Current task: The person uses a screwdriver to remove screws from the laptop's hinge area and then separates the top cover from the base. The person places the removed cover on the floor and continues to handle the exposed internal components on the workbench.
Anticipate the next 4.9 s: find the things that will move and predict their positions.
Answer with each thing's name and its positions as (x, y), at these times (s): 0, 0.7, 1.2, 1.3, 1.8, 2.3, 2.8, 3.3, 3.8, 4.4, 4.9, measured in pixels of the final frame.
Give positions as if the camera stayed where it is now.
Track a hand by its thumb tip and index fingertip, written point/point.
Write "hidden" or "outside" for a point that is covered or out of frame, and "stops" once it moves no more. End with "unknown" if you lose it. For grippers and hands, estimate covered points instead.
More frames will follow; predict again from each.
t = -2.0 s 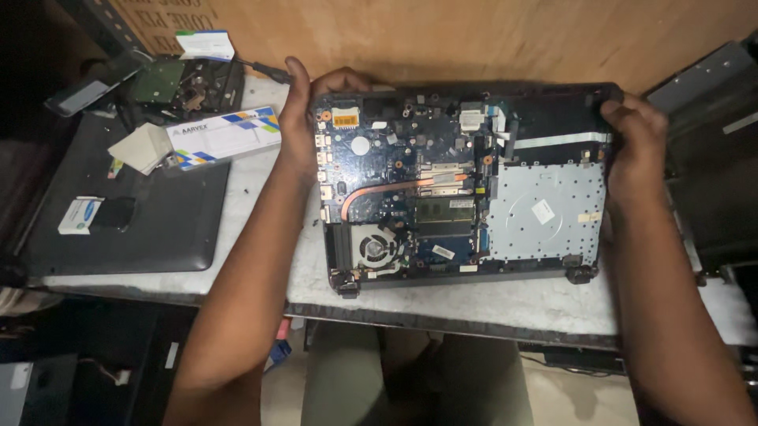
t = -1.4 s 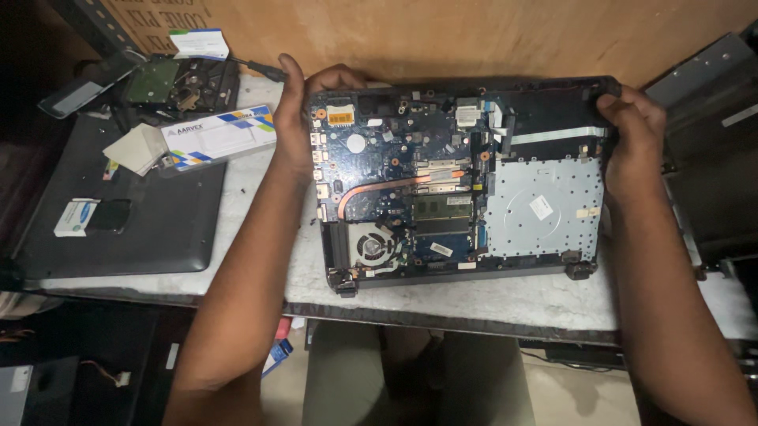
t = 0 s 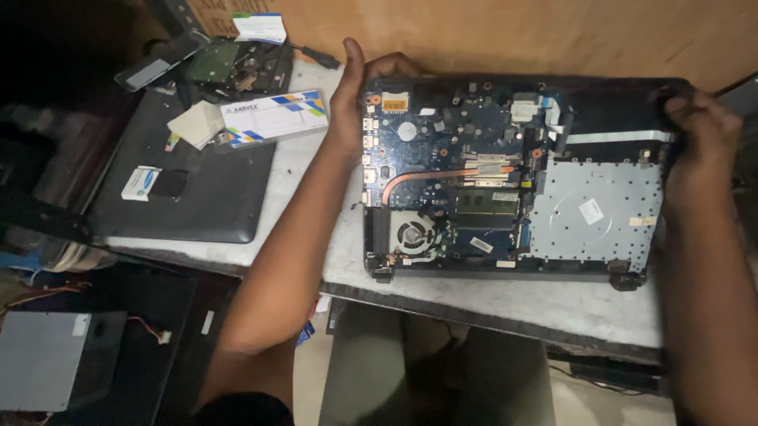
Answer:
black laptop with exposed motherboard: (516, 180) (520, 178) (516, 178) (515, 178) (517, 178) (515, 177) (504, 182) (512, 181) (502, 185) stops
left hand: (345, 38)/(418, 86) (349, 39)/(421, 88) (349, 38)/(422, 85) (349, 36)/(422, 85) (345, 37)/(421, 84) (342, 37)/(416, 82) (336, 46)/(414, 81) (318, 62)/(410, 81) (317, 65)/(398, 85) (316, 59)/(391, 85) (325, 55)/(399, 82)
right hand: (682, 114)/(668, 101) (679, 115)/(659, 115) (679, 111)/(660, 116) (679, 112)/(660, 114) (683, 108)/(662, 107) (682, 108)/(659, 107) (675, 107)/(651, 111) outside/(722, 80) (733, 77)/(694, 86) (729, 75)/(671, 105) (725, 81)/(675, 103)

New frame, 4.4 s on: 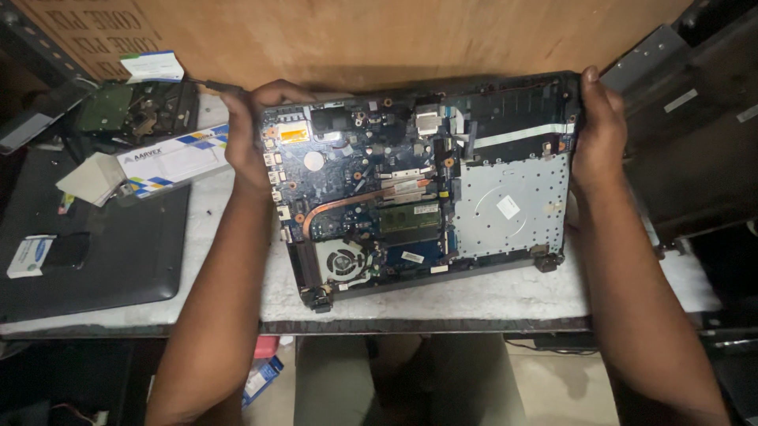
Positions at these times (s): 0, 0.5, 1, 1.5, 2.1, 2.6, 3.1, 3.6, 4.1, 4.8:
black laptop with exposed motherboard: (426, 191) (430, 188) (440, 182) (442, 183) (447, 182) (448, 181) (448, 178) (439, 179) (405, 183) (404, 181)
left hand: (220, 92)/(307, 108) (230, 87)/(314, 105) (242, 78)/(323, 102) (250, 74)/(329, 100) (258, 71)/(336, 100) (259, 74)/(335, 102) (260, 71)/(325, 101) (252, 83)/(305, 101) (203, 72)/(255, 83) (194, 88)/(255, 86)
right hand: (597, 70)/(559, 98) (595, 74)/(562, 96) (605, 78)/(577, 101) (623, 73)/(581, 44) (620, 81)/(574, 44) (616, 94)/(567, 75) (621, 97)/(567, 90) (634, 80)/(590, 79) (616, 84)/(584, 87) (619, 79)/(565, 71)

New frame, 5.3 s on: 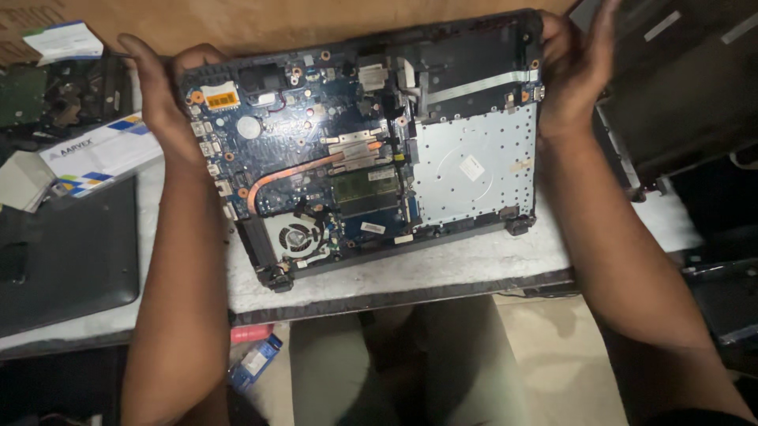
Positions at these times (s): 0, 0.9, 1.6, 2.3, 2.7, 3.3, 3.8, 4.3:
black laptop with exposed motherboard: (375, 147) (389, 148) (400, 146) stops
left hand: (122, 53)/(212, 92) (139, 38)/(233, 80) (150, 31)/(241, 80) (155, 38)/(247, 71) (153, 37)/(247, 79) (153, 34)/(245, 79) (155, 35)/(247, 79) (161, 37)/(256, 64)
right hand: (617, 16)/(524, 31) (629, 16)/(540, 44) (630, 12)/(543, 43) (625, 9)/(538, 45) (625, 10)/(531, 50) (590, 17)/(542, 26) (560, 38)/(542, 27) (559, 41)/(543, 32)

